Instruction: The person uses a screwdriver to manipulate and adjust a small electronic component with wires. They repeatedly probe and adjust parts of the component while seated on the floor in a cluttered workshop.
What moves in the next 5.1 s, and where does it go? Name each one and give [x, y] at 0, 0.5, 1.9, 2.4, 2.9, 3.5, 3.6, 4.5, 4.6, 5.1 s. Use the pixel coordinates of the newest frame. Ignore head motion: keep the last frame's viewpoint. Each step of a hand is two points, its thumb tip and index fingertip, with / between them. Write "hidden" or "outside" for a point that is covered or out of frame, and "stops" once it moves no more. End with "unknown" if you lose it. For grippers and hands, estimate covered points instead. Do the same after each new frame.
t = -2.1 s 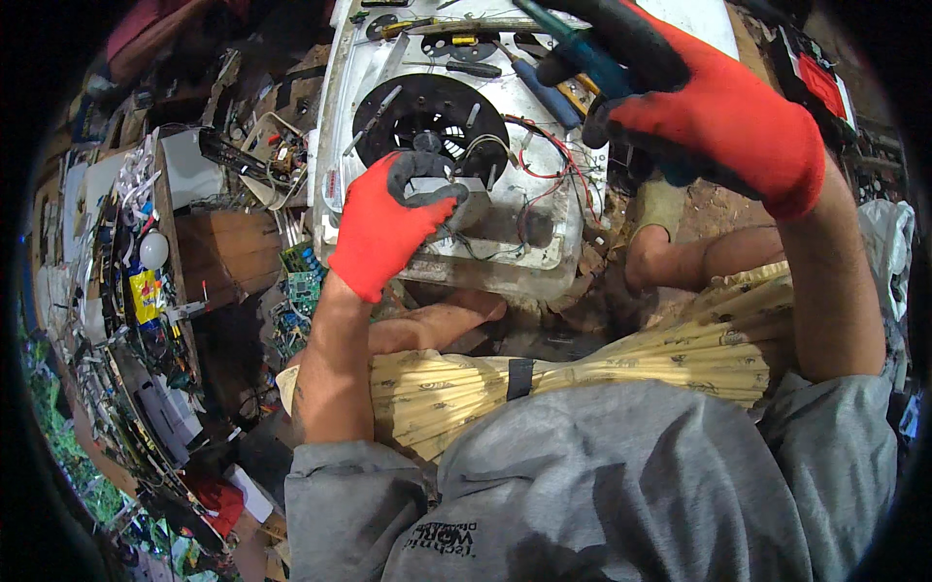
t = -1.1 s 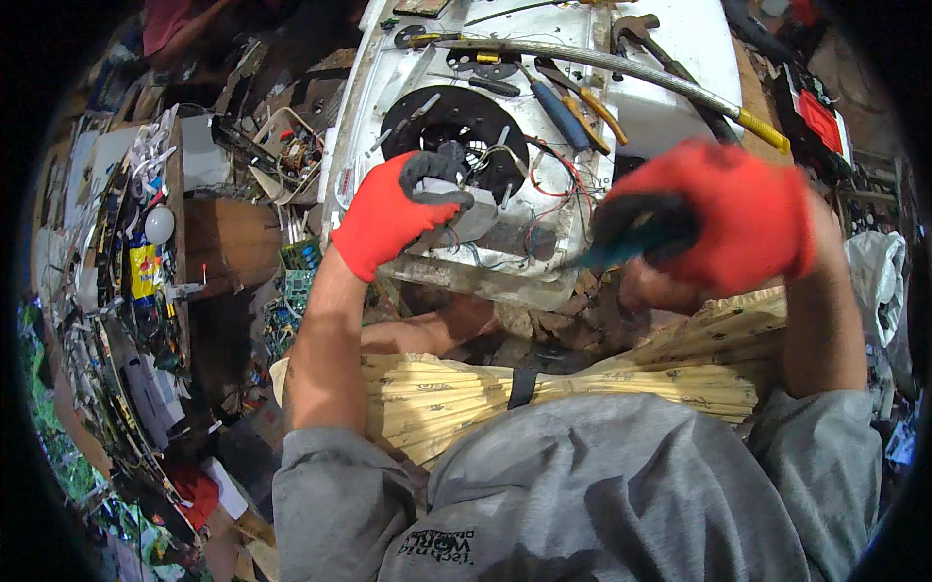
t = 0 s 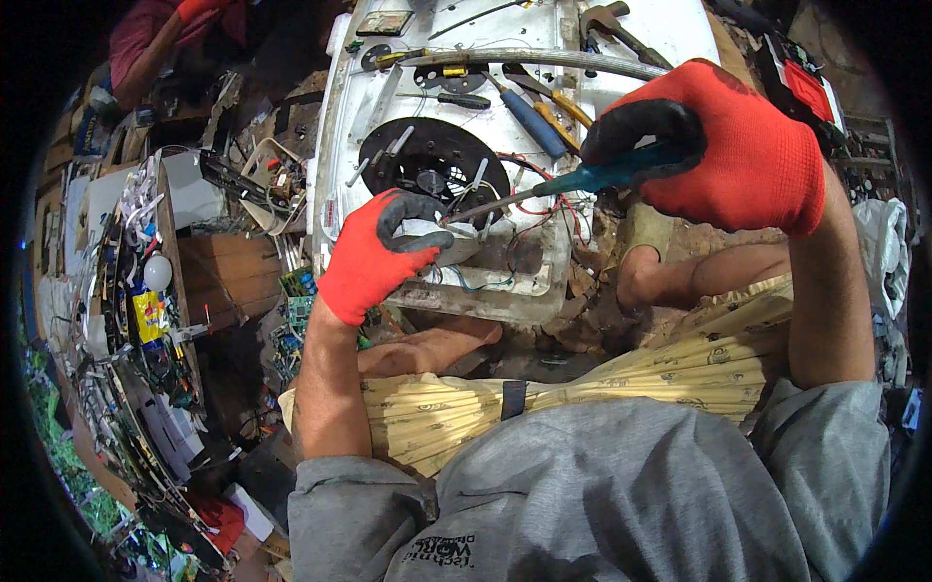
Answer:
long screwdriver with teal handle: [580, 179] [575, 182] [572, 196] [576, 191] [574, 191] [566, 139] [567, 144] [569, 146] [561, 141] [558, 132]
left hand: [433, 253]/[434, 214] [433, 252]/[433, 217] [442, 255]/[440, 216] [445, 255]/[443, 217] [452, 261]/[448, 223] [446, 248]/[438, 215] [444, 250]/[434, 218] [439, 246]/[432, 210] stops
right hand: [663, 188]/[611, 155] [658, 186]/[609, 151] [666, 198]/[642, 164] [650, 156]/[640, 118] [652, 184]/[638, 160] [652, 82]/[628, 64] [667, 84]/[642, 82] [663, 96]/[641, 89] [657, 95]/[631, 80] [661, 83]/[620, 66]

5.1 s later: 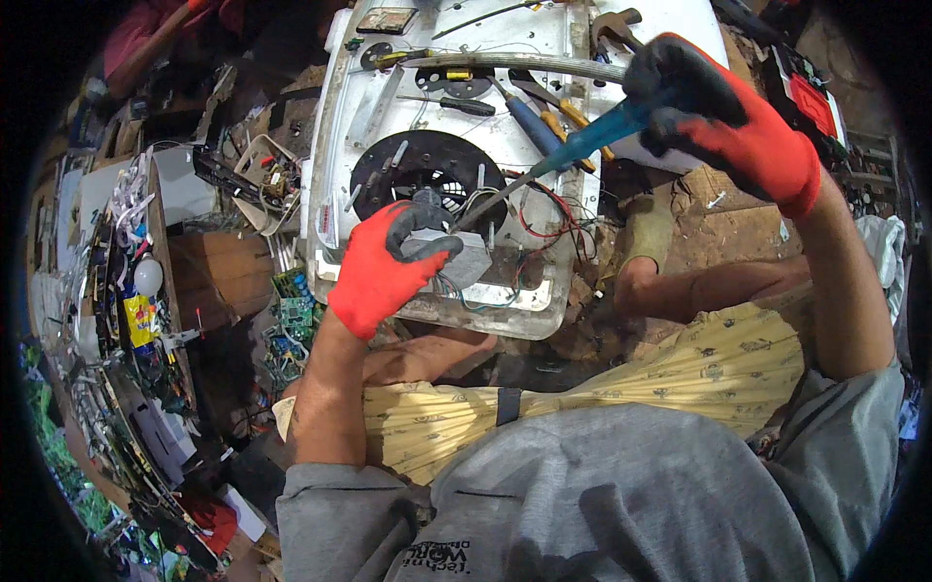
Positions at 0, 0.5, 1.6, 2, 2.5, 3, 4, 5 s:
long screwdriver with teal handle: [571, 151] [575, 155] [574, 172] [577, 167] [591, 160] [664, 146] [617, 135] [560, 143]
grey component with black disc and wires: [459, 250] [457, 253] [450, 264] [450, 263] [436, 256] [450, 265] [463, 264] [460, 262]
left hand: [443, 252]/[436, 215] [439, 252]/[439, 223] [439, 238]/[435, 228] [436, 229]/[433, 222] [413, 201]/[421, 186] [434, 236]/[445, 212] [434, 269]/[453, 215] [440, 269]/[457, 221]
right hand: [685, 111]/[637, 83] [661, 97]/[635, 75] [664, 134]/[631, 92] [662, 143]/[631, 91] [667, 139]/[631, 79] [652, 97]/[629, 68] [671, 32]/[643, 14] [648, 58]/[626, 40]

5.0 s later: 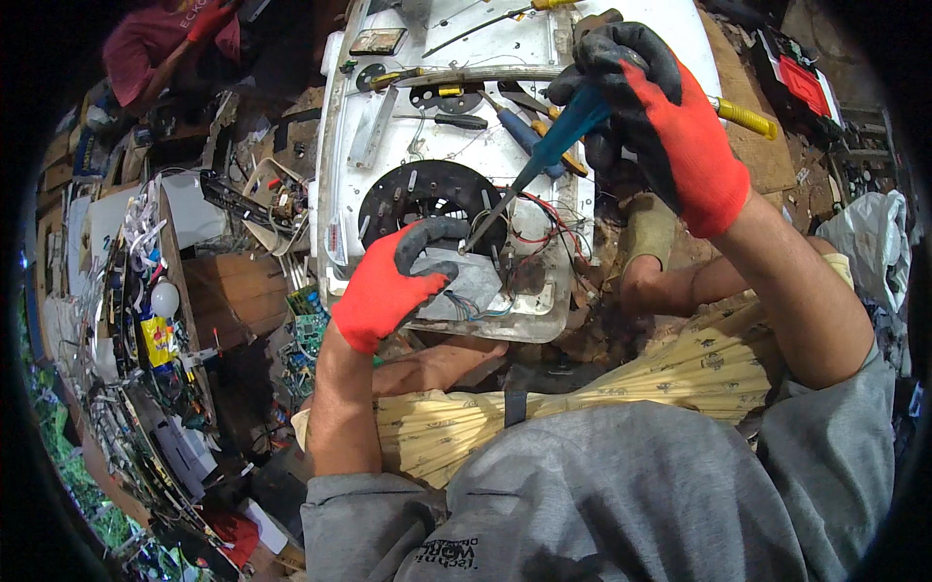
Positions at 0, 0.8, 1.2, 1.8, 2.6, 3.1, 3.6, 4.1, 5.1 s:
left hand: [444, 279]/[458, 233] [446, 277]/[463, 240] [448, 278]/[462, 242] [447, 277]/[461, 247] [450, 272]/[464, 242] [448, 270]/[465, 239] [449, 271]/[465, 240] [453, 262]/[468, 225] [453, 263]/[464, 223]
right hand: [623, 60]/[602, 44] [619, 55]/[589, 49] [620, 63]/[595, 65] [613, 61]/[600, 41] [598, 96]/[572, 74] [590, 83]/[556, 56] [604, 105]/[578, 72] [647, 100]/[601, 73] [658, 98]/[596, 65]

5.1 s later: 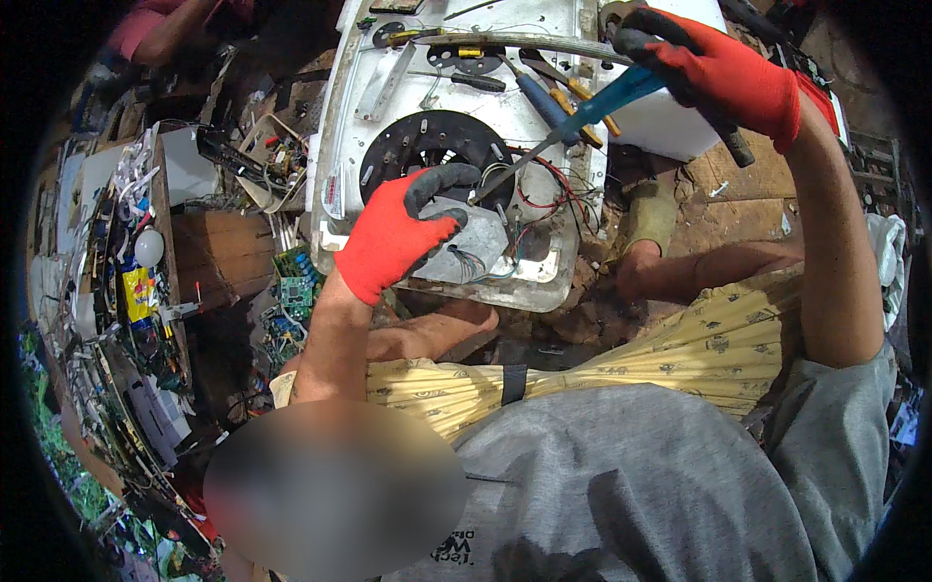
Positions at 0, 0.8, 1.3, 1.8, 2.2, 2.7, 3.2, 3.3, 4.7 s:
long screwdriver with teal handle: [582, 116] [565, 106] [574, 120] [573, 121] [567, 134] [563, 130] [572, 127] [575, 126] [564, 139]
grey component with black disc and wires: [469, 233] [467, 235] [465, 239] [466, 242] [451, 247] [459, 255] [456, 253] [457, 252] [450, 255]
left hand: [456, 221]/[470, 183] [450, 227]/[468, 185] [446, 230]/[463, 188] [453, 225]/[468, 188] [443, 211]/[453, 190] [442, 241]/[445, 196] [448, 228]/[458, 199] [448, 226]/[458, 199] [441, 212]/[453, 196]
right hand: [683, 70]/[623, 37] [641, 67]/[608, 46] [640, 83]/[619, 45] [649, 96]/[618, 64] [637, 99]/[611, 75] [645, 117]/[606, 44] [643, 119]/[603, 104] [643, 116]/[603, 100] [645, 112]/[613, 51]

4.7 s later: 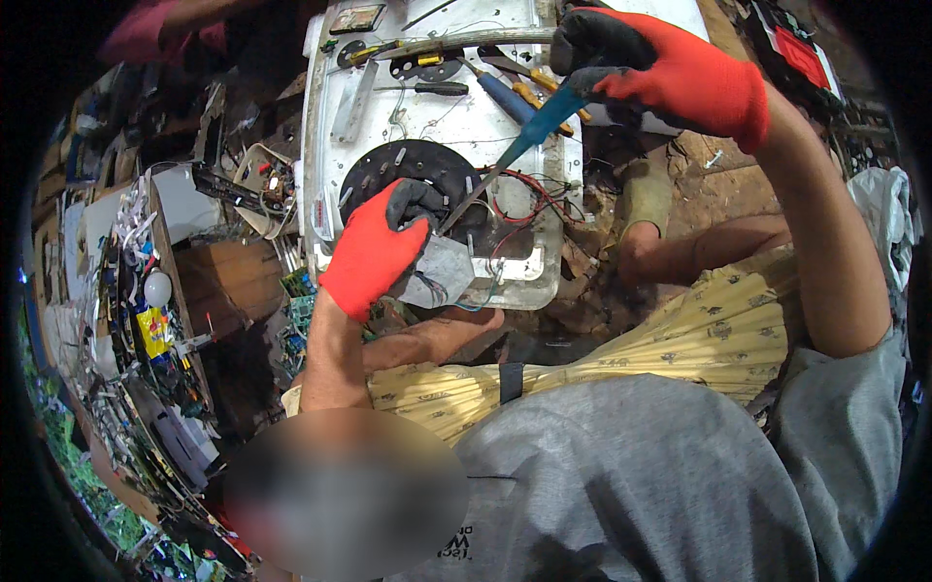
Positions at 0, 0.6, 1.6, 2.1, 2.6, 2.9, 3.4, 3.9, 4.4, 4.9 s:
long screwdriver with teal handle: [533, 131] [540, 127] hidden hidden hidden hidden hidden hidden [554, 206] [572, 195]
grey component with black disc and wires: [437, 262] [435, 264] [432, 263] [413, 260] [428, 232] [436, 219] [444, 210] [428, 195] [434, 192] [441, 199]
left hand: [423, 220]/[434, 203] [428, 229]/[435, 205] [421, 261]/[425, 203] [390, 261]/[397, 227] [403, 209]/[407, 187] [414, 192]/[416, 168] [408, 193]/[413, 160] [401, 195]/[404, 157] [395, 247]/[406, 190] [401, 222]/[404, 174]
right hand: [613, 91]/[572, 31] [598, 97]/[568, 68] [475, 249]/[456, 230] [475, 185]/[457, 162] [483, 275]/[463, 199] [498, 276]/[460, 176] [513, 243]/[465, 155] [501, 225]/[453, 135] [476, 169]/[463, 137] [488, 168]/[468, 158]

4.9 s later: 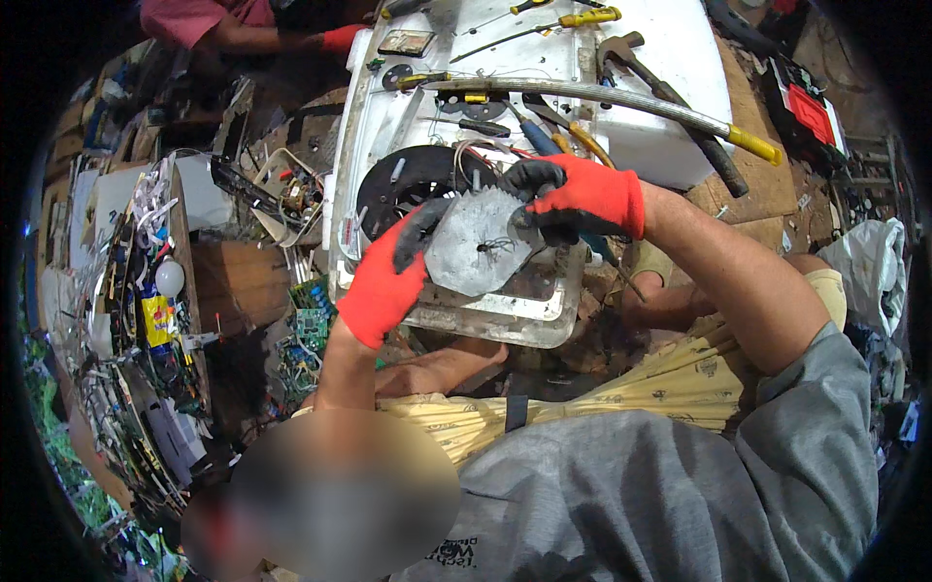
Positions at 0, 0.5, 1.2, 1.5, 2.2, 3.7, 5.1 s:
long screwdriver with teal handle: [599, 246] [591, 252] hidden hidden hidden [671, 235] [590, 302]
grey component with black disc and wires: [478, 236] [473, 234] [487, 244] [481, 254] [482, 233] [419, 218] [428, 217]
left hand: [435, 252]/[443, 206] [420, 260]/[430, 213] [426, 220]/[405, 172] [446, 212]/[423, 186] [441, 202]/[425, 179] [442, 254]/[393, 191] [448, 254]/[399, 188]
right hand: [527, 213]/[507, 200] [525, 227]/[500, 193] [528, 240]/[499, 206] [517, 252]/[493, 212] [508, 205]/[514, 189] [696, 310]/[668, 268] [632, 342]/[611, 298]

